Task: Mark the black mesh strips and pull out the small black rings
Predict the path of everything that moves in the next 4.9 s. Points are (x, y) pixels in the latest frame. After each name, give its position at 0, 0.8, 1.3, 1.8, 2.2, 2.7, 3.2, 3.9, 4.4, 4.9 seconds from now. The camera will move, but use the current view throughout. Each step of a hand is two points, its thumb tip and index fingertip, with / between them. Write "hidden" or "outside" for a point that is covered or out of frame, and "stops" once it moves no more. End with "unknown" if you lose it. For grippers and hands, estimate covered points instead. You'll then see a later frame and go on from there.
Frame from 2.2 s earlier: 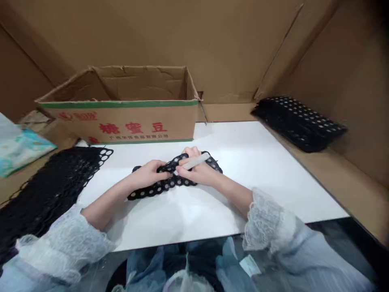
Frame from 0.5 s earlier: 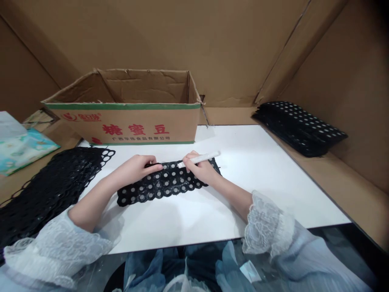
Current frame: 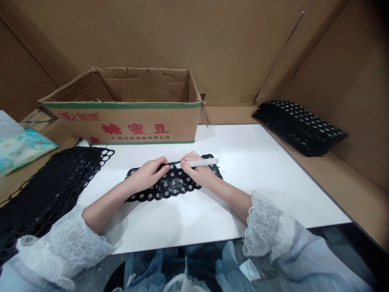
white marker pen: (200, 163) (196, 160) (194, 161) (194, 161) (193, 164) (195, 165) (194, 164) (192, 162) (192, 163) (188, 159)
black perforated mesh strip: (172, 180) (170, 180) (170, 181) (172, 180) (172, 181) (171, 178) (171, 175) (171, 174) (170, 171) (167, 169)
left hand: (170, 166)/(167, 171) (168, 161)/(164, 168) (171, 168)/(168, 172) (174, 169)/(171, 173) (174, 182)/(166, 181) (174, 174)/(175, 175) (174, 171)/(170, 173) (168, 181)/(166, 182) (174, 182)/(167, 183) (171, 178)/(169, 182)
right hand: (183, 161)/(185, 171) (181, 163)/(188, 173) (179, 164)/(185, 173) (180, 164)/(185, 174) (179, 171)/(187, 178) (178, 169)/(185, 176) (179, 165)/(183, 171) (181, 170)/(186, 174) (181, 171)/(186, 175) (179, 167)/(185, 174)

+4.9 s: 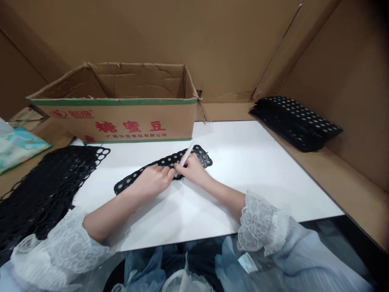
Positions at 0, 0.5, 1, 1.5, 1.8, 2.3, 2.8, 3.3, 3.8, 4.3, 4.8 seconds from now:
white marker pen: (185, 157) (183, 157) (194, 149) (190, 153) (191, 152) (196, 165) (196, 165) (197, 162) (194, 165) (196, 166) (191, 173)
black perforated mesh strip: (165, 167) (165, 168) (165, 174) (164, 182) (163, 182) (164, 186) (163, 187) (163, 188) (162, 186) stops
left hand: (169, 176)/(166, 179) (168, 175)/(166, 175) (164, 168)/(160, 165) (160, 170)/(162, 165) (160, 169)/(165, 170) (167, 168)/(167, 172) (170, 166)/(164, 175) (169, 166)/(166, 175) (169, 164)/(162, 174) (171, 173)/(169, 176) (171, 168)/(165, 174)
right hand: (177, 165)/(183, 171) (175, 167)/(178, 173) (182, 152)/(182, 157) (179, 160)/(181, 166) (179, 156)/(183, 164) (177, 164)/(184, 173) (178, 162)/(182, 172) (179, 160)/(186, 173) (178, 159)/(181, 167) (179, 167)/(185, 177) (175, 166)/(179, 172)

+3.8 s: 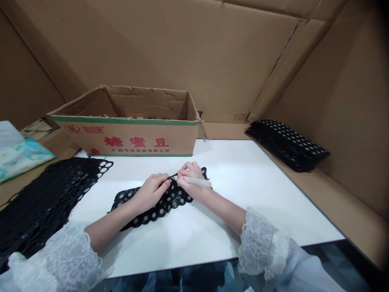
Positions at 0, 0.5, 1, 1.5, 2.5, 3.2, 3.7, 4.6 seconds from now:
white marker pen: (196, 182) (197, 182) (193, 189) (196, 183) (190, 188) (195, 169) (188, 175) (188, 173)
black perforated mesh strip: (164, 202) (163, 202) (164, 199) (163, 197) (162, 198) (161, 195) (159, 192) (160, 189)
left hand: (172, 180)/(164, 189) (173, 189)/(171, 191) (173, 184)/(167, 189) (175, 194)/(168, 188) (171, 188)/(169, 193) (172, 203)/(167, 189) (174, 199)/(164, 197) (170, 192)/(167, 196)
right hand: (181, 175)/(183, 183) (181, 183)/(186, 193) (177, 181)/(180, 188) (181, 186)/(186, 195) (175, 183)/(178, 187) (182, 173)/(183, 174) (179, 178)/(182, 184) (180, 179)/(184, 177)

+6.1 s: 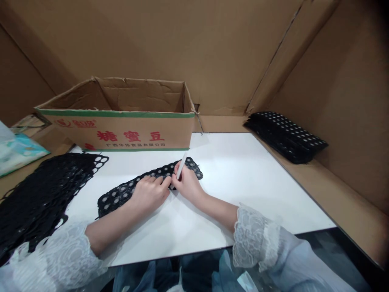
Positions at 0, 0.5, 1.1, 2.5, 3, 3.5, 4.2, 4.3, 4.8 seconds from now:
white marker pen: (181, 168) (189, 160) (185, 163) (192, 168) (192, 171) (187, 186) (195, 174) (195, 173) (190, 179)
black perforated mesh strip: (154, 182) (152, 185) (154, 188) (152, 193) (153, 194) (153, 196) (156, 195) stops
left hand: (163, 184)/(164, 187) (171, 192)/(161, 191) (160, 178)/(162, 178) (162, 173)/(163, 179) (163, 173)/(162, 181) (164, 179)/(160, 184) (168, 180)/(165, 181) (168, 180)/(163, 182) (167, 175)/(163, 180)
right hand: (174, 176)/(176, 174) (180, 160)/(180, 164) (175, 168)/(177, 175) (176, 165)/(180, 179) (176, 166)/(179, 180) (170, 176)/(176, 184) (177, 174)/(183, 183) (177, 173)/(183, 183) (173, 171)/(175, 176)

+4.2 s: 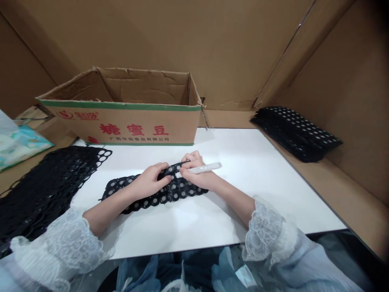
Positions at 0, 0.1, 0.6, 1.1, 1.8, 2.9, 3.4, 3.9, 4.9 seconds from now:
white marker pen: (200, 170) (200, 169) (195, 175) (196, 168) (200, 167) (196, 171) (190, 171) (196, 163) (189, 163)
black perforated mesh strip: (160, 190) (160, 190) (157, 188) (160, 188) (162, 188) (161, 188) (157, 186) (154, 184) (152, 183)
left hand: (172, 175)/(169, 177) (172, 175)/(167, 177) (171, 170)/(167, 175) (173, 174)/(169, 173) (174, 180)/(173, 182) (173, 179)/(172, 182) (172, 174)/(169, 177) (175, 196)/(170, 179) (173, 180)/(170, 186)
right hand: (181, 169)/(188, 179) (182, 169)/(188, 179) (177, 166)/(179, 171) (179, 170)/(185, 180) (181, 171)/(189, 179) (178, 170)/(185, 181) (176, 167)/(180, 173) (179, 164)/(182, 166) (182, 169)/(186, 167)

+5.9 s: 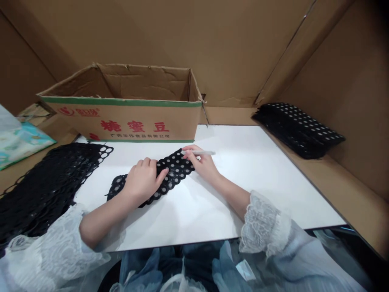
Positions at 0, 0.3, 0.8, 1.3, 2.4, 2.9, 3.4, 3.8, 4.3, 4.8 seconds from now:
white marker pen: (199, 153) (198, 154) (201, 149) (195, 151) (196, 155) (198, 154) (198, 154) (203, 153) (202, 155) (198, 168)
left hand: (166, 169)/(160, 164) (167, 170)/(173, 169) (172, 174)/(167, 166) (157, 163)/(146, 161) (170, 174)/(178, 172) (170, 173)/(178, 170) (172, 166)/(171, 169) (170, 167)/(172, 170) (173, 166)/(174, 170) (179, 164)/(173, 170)
right hand: (188, 151)/(183, 151) (188, 152)/(179, 146) (192, 147)/(188, 145) (190, 150)/(184, 146) (189, 153)/(183, 147) (192, 151)/(187, 148) (199, 147)/(192, 153) (190, 154)/(193, 153) (188, 157)/(193, 157) (184, 161)/(188, 164)

